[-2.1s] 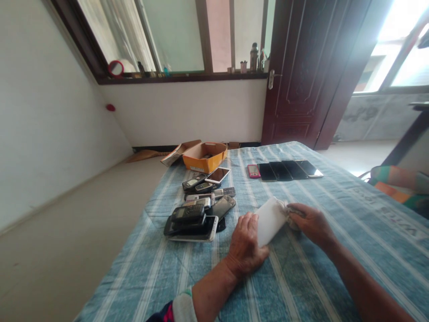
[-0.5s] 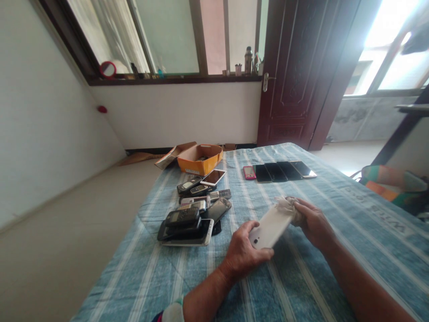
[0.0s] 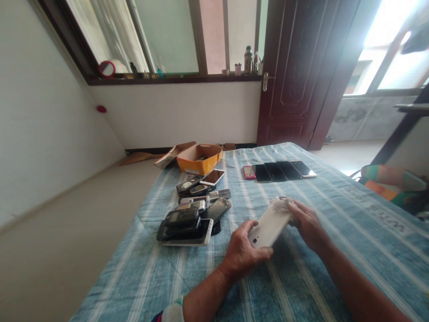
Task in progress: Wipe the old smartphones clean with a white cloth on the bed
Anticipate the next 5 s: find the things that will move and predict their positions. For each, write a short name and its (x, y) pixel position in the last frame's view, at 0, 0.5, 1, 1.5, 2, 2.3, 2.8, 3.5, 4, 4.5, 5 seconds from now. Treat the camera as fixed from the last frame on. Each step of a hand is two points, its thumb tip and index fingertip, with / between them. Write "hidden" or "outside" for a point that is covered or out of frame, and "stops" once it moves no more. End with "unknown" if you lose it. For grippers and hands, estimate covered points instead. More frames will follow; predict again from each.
white-backed smartphone: (269, 225) (273, 225) (278, 228) (272, 222) (270, 220) (259, 213) (266, 218) (262, 215) (261, 212) (266, 211) (268, 217)
white cloth: (286, 210) (291, 207) (285, 204) (292, 209) (288, 217) (271, 233) (285, 220) (282, 227) (278, 225) (281, 228) (288, 229)
left hand: (271, 253)/(262, 226) (273, 255)/(264, 228) (274, 257)/(267, 230) (270, 248)/(263, 226) (269, 244)/(261, 222) (261, 233)/(254, 219) (266, 242)/(259, 224) (264, 233)/(257, 219) (262, 230)/(254, 211) (258, 235)/(264, 212) (259, 237)/(263, 215)
right hand: (289, 202)/(277, 200) (291, 203)/(281, 199) (291, 199)/(277, 201) (296, 199)/(286, 201) (283, 205)/(276, 208) (272, 218)/(269, 227) (288, 202)/(283, 214) (276, 208)/(272, 203) (281, 218)/(277, 211) (288, 220)/(277, 201) (294, 219)/(282, 206)

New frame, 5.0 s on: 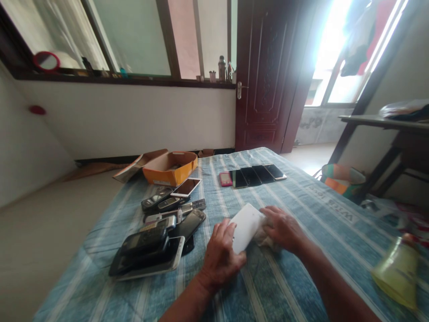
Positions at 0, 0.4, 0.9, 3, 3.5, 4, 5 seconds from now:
white-backed smartphone: (245, 227) (246, 223) (250, 222) (236, 224) (231, 216) (239, 205) (239, 179)
white cloth: (265, 237) (262, 241) hidden (254, 258) (250, 253) (252, 239) (251, 194)
left hand: (236, 251)/(239, 226) (244, 243)/(242, 223) (260, 237)/(251, 228) (227, 214)/(230, 211) unknown
right hand: (270, 226)/(258, 214) (264, 231)/(250, 219) (256, 227)/(248, 217) (243, 244)/(240, 217) (243, 239)/(237, 227) (249, 228)/(246, 211) (249, 189)/(247, 185)

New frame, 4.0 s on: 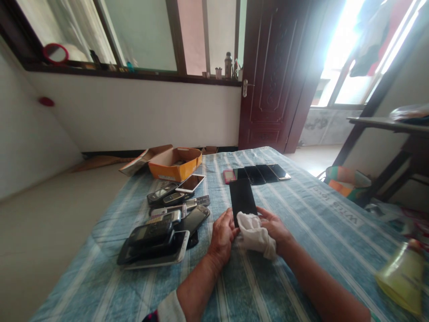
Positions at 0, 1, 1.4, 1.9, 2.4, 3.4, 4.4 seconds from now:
white-backed smartphone: (243, 202) (243, 177) stops
white cloth: (255, 236) (254, 192) (250, 188) (248, 189) (248, 190) (246, 194) (245, 208)
left hand: (232, 208)/(237, 212) (241, 215)/(239, 214) (241, 215)/(240, 214) (243, 216)/(243, 216) (244, 217)/(244, 216) (246, 219)/(244, 216) (249, 223)/(247, 217)
right hand: (252, 225)/(250, 208) (252, 187)/(250, 183) (249, 175)/(248, 176) (249, 175)/(248, 177) unknown

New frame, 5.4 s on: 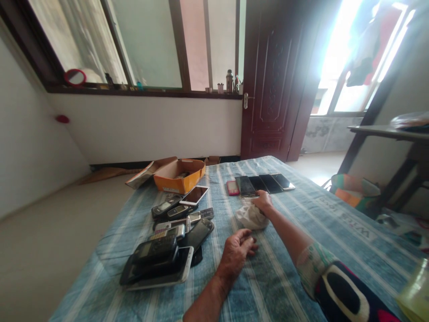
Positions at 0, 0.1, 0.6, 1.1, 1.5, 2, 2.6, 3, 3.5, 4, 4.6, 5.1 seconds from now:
white cloth: (251, 215) (251, 215) (250, 214) (248, 220) (251, 236) (247, 236) (249, 241) (252, 241) (256, 240) (254, 232) (250, 236) (252, 238)
left hand: (256, 237)/(253, 232) (256, 237)/(253, 232) (256, 237)/(253, 232) (255, 236)/(252, 230) (255, 237)/(250, 224) (248, 234)/(247, 228) (242, 229)/(243, 227) (239, 228)/(234, 218) (250, 238)/(250, 229) (244, 232)/(243, 229) (243, 229)/(243, 228) (249, 232)/(245, 227)

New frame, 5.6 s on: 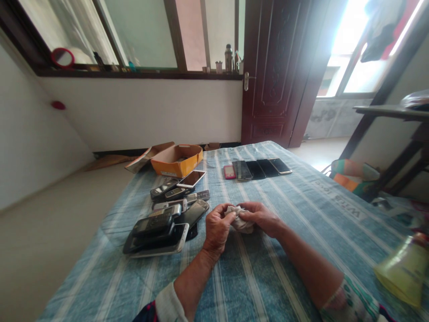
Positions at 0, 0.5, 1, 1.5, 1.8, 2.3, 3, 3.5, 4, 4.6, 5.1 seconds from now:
white cloth: (241, 220) (242, 223) (243, 224) (243, 223) (243, 220) (244, 215) (243, 214) (247, 208) (243, 215) (243, 212) (253, 203)
left hand: (236, 213)/(235, 208) (236, 214)/(234, 206) (236, 212)/(237, 212) (236, 211)/(237, 219) (235, 208)/(241, 217) (245, 214)/(245, 217) (241, 223)/(240, 223) (242, 221)/(242, 213) (235, 220)/(239, 219) (232, 224)/(239, 217) (220, 214)/(221, 207)
right hand: (240, 214)/(238, 213) (238, 221)/(245, 224) (240, 220)/(243, 225) (240, 218)/(236, 219) (241, 213)/(235, 211) (244, 206)/(243, 210) (243, 214)/(239, 212) (247, 206)/(243, 203) (244, 216)/(242, 216) (247, 206)/(242, 206) (255, 197)/(254, 198)

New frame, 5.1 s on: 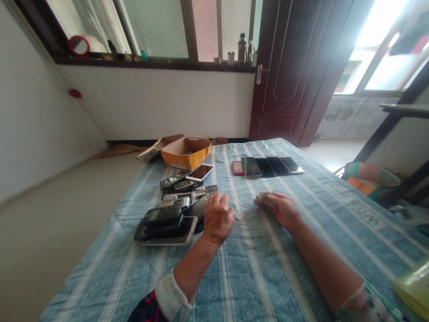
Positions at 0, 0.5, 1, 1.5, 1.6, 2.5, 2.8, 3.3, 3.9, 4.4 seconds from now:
left hand: (228, 209)/(230, 202) (224, 209)/(219, 202) (222, 208)/(214, 199) (217, 205)/(214, 200) (215, 205)/(213, 200) (222, 210)/(220, 205) (224, 213)/(221, 207) (207, 211)/(211, 204) (206, 181)/(198, 175) (201, 176)/(198, 173)

